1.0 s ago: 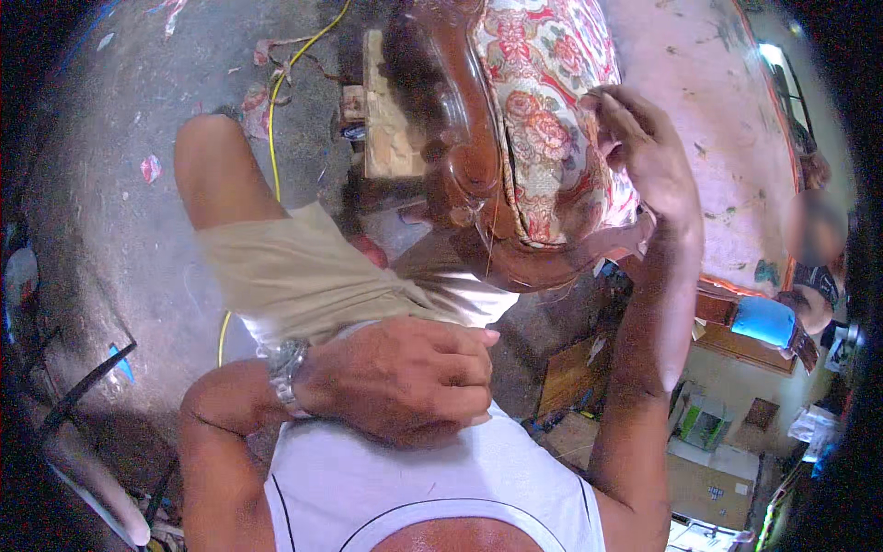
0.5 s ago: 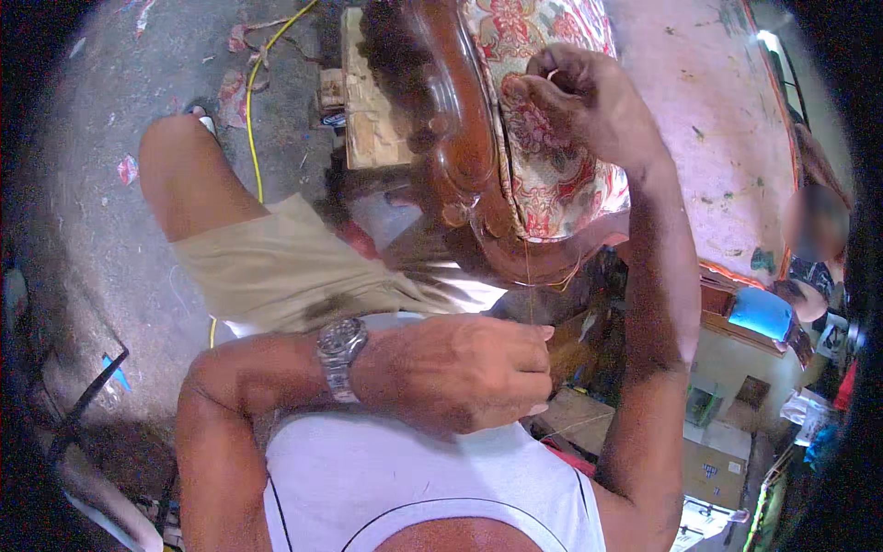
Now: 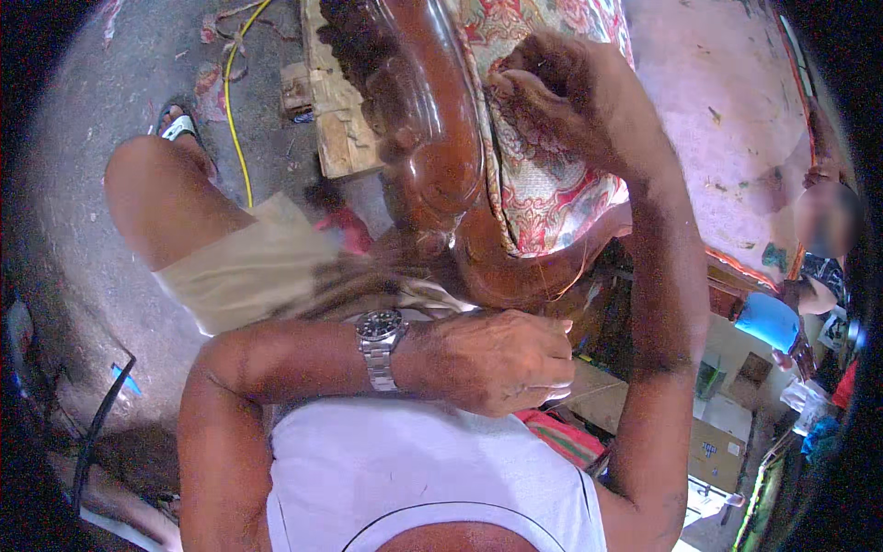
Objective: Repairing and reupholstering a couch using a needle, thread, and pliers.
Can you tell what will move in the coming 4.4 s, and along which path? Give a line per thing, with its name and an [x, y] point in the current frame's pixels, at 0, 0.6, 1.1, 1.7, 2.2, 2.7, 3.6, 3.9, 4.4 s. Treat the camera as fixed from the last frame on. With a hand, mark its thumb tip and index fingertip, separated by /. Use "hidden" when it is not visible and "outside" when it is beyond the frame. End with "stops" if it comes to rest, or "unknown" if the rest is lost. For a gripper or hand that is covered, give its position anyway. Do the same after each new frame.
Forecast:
curved metal needle: [499, 75] [491, 74] [490, 77] [484, 78] [468, 85] [491, 84] [464, 84] hidden hidden
left hand: [546, 400]/[547, 388] [546, 404]/[542, 392] [545, 404]/[540, 391] [545, 407]/[537, 394] [535, 410]/[535, 395] [545, 400]/[540, 393] [538, 398]/[542, 385] [534, 389]/[537, 376] [518, 367]/[526, 357]
right hand: [508, 81]/[517, 81] [502, 88]/[528, 95] [501, 78]/[524, 82] [499, 78]/[507, 82] [495, 102]/[501, 86] [515, 78]/[511, 64] [493, 86]/[491, 69] [523, 157]/[517, 109] [418, 135]/[436, 114]

